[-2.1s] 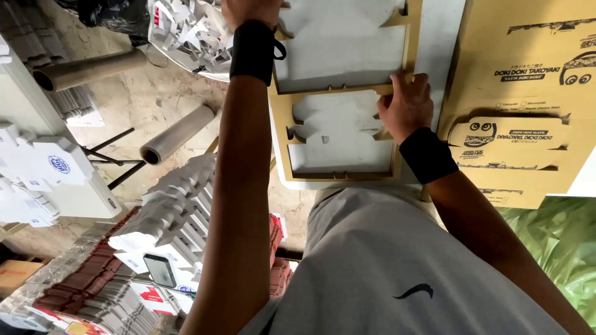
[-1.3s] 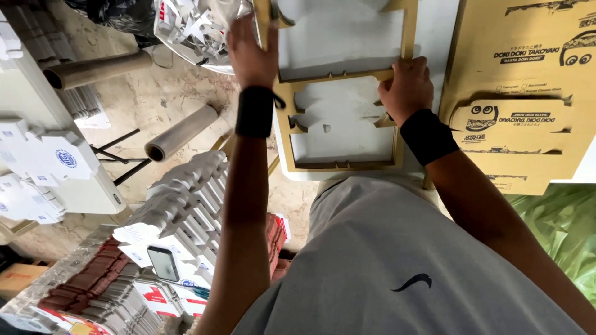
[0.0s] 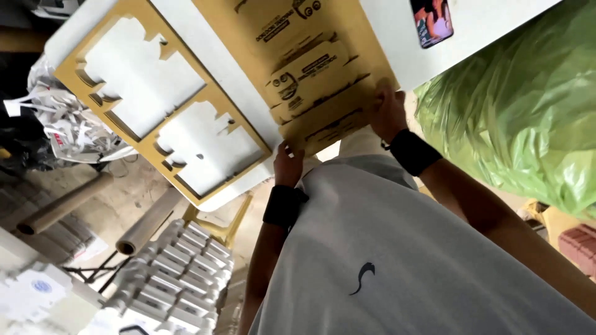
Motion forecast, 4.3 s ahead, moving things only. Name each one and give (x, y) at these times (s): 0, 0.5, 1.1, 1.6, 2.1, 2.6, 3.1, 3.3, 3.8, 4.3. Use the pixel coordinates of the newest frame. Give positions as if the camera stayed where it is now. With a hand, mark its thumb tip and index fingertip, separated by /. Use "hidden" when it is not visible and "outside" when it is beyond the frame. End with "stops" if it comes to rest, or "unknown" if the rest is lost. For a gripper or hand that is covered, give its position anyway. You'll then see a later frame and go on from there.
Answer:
bunch of brown printed box cutouts: (321, 93) (320, 101) (323, 100) (329, 72) (407, 94) outside outside outside outside outside
left hand: (300, 151)/(283, 143) (286, 148)/(284, 150) (301, 133)/(297, 133) (308, 133)/(290, 122) (377, 114)/(372, 107) outside (348, 104)/(333, 94) (346, 110)/(334, 101) (328, 124)/(317, 119) (315, 147)/(296, 145)
right hand: (371, 109)/(380, 98) (366, 108)/(376, 89) (368, 106)/(377, 86) (387, 63)/(409, 9) (438, 87)/(413, 73) outside outside outside outside outside

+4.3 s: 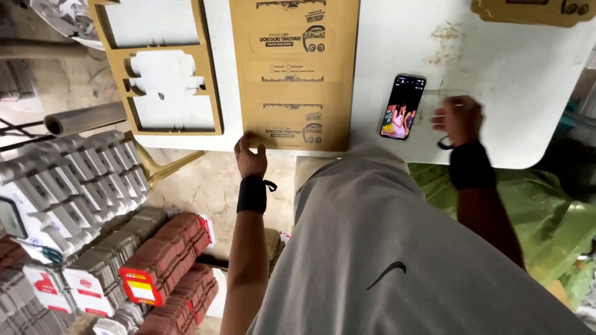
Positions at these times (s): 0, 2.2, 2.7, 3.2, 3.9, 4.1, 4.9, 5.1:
large brown printed die-cut sheets: (294, 51) (294, 51) (294, 51) (294, 51) (303, 61) (302, 56) (297, 48) (300, 51)
left hand: (262, 146)/(248, 134) (287, 180)/(276, 175) (286, 179)/(276, 175) (266, 154)/(263, 147) (256, 133)/(248, 123) (254, 132)/(247, 121) (247, 127)/(244, 120) (251, 130)/(247, 120)

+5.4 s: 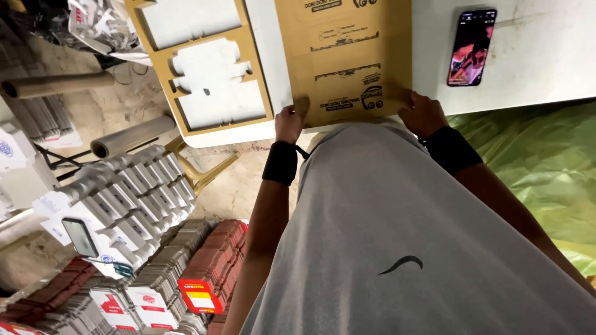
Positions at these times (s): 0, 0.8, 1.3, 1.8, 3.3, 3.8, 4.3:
large brown printed die-cut sheets: (345, 20) (349, 45) (354, 53) (352, 47) (347, 38) stops
left hand: (302, 111)/(295, 106) (304, 108)/(297, 105) (307, 110)/(297, 104) (306, 109)/(297, 105) (305, 101)/(302, 100) (308, 134)/(296, 112) (306, 128)/(294, 107)
right hand: (400, 109)/(410, 95) (399, 107)/(410, 94) (401, 111)/(412, 96) (400, 112)/(411, 94) (416, 87)/(417, 79) (395, 118)/(413, 80) (388, 122)/(410, 79)

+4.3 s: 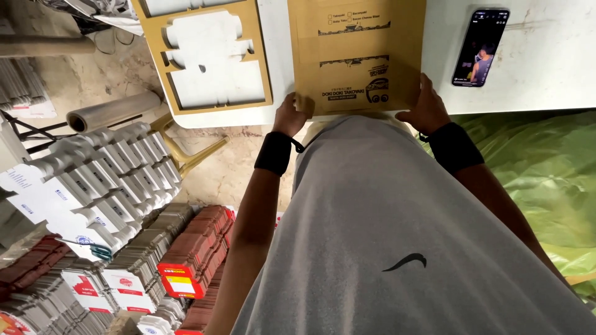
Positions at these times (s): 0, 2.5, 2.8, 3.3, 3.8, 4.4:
large brown printed die-cut sheets: (356, 19) outside outside outside outside outside
left hand: (307, 115)/(295, 93) outside outside outside outside outside
right hand: (392, 115)/(419, 73) outside outside outside outside outside

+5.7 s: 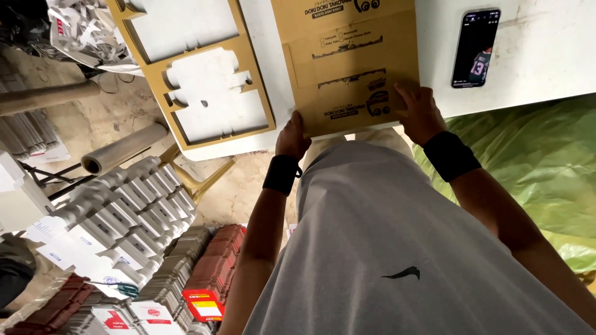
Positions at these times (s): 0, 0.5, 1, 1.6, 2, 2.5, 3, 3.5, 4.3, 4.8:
large brown printed die-cut sheets: (346, 30) (349, 43) (349, 51) (344, 40) (349, 40) (347, 40) (343, 68) (341, 73) (338, 70) (334, 70)
left hand: (309, 141)/(297, 114) (311, 115)/(302, 113) (305, 121)/(303, 123) (312, 115)/(307, 121) (310, 123)/(305, 127) (318, 126)/(304, 123) (304, 141)/(296, 151) (337, 135)/(335, 134) (333, 135)/(334, 142) (346, 143)/(348, 154)
right hand: (401, 120)/(398, 86) (391, 116)/(391, 90) (316, 120)/(329, 127) (321, 115)/(325, 122) (319, 115)/(326, 121) (322, 107)/(336, 118) (362, 97)/(379, 108) (345, 136)/(366, 136) (330, 135)/(352, 135) (337, 130)/(353, 132)

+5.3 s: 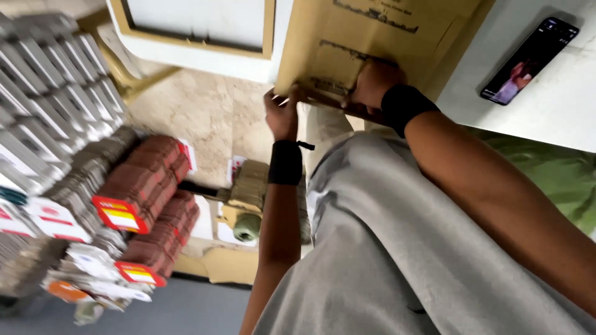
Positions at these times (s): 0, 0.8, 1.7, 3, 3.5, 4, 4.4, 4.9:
large brown printed die-cut sheets: (377, 17) (383, 18) (387, 2) outside (384, 9) (379, 18) (377, 18) (384, 17)
left hand: (298, 87)/(283, 92) (310, 83)/(297, 92) (316, 97)/(305, 88) (326, 92)/(301, 76) (319, 91)/(300, 74) (316, 88)/(299, 73) (315, 86)/(300, 70) (325, 70)/(301, 59)
right hand: (344, 100)/(365, 112) (321, 91)/(336, 110) (327, 91)/(333, 102) (318, 90)/(329, 101) (320, 90)/(329, 103) (329, 88)/(333, 104) (326, 93)/(336, 102) (328, 77)/(330, 94)

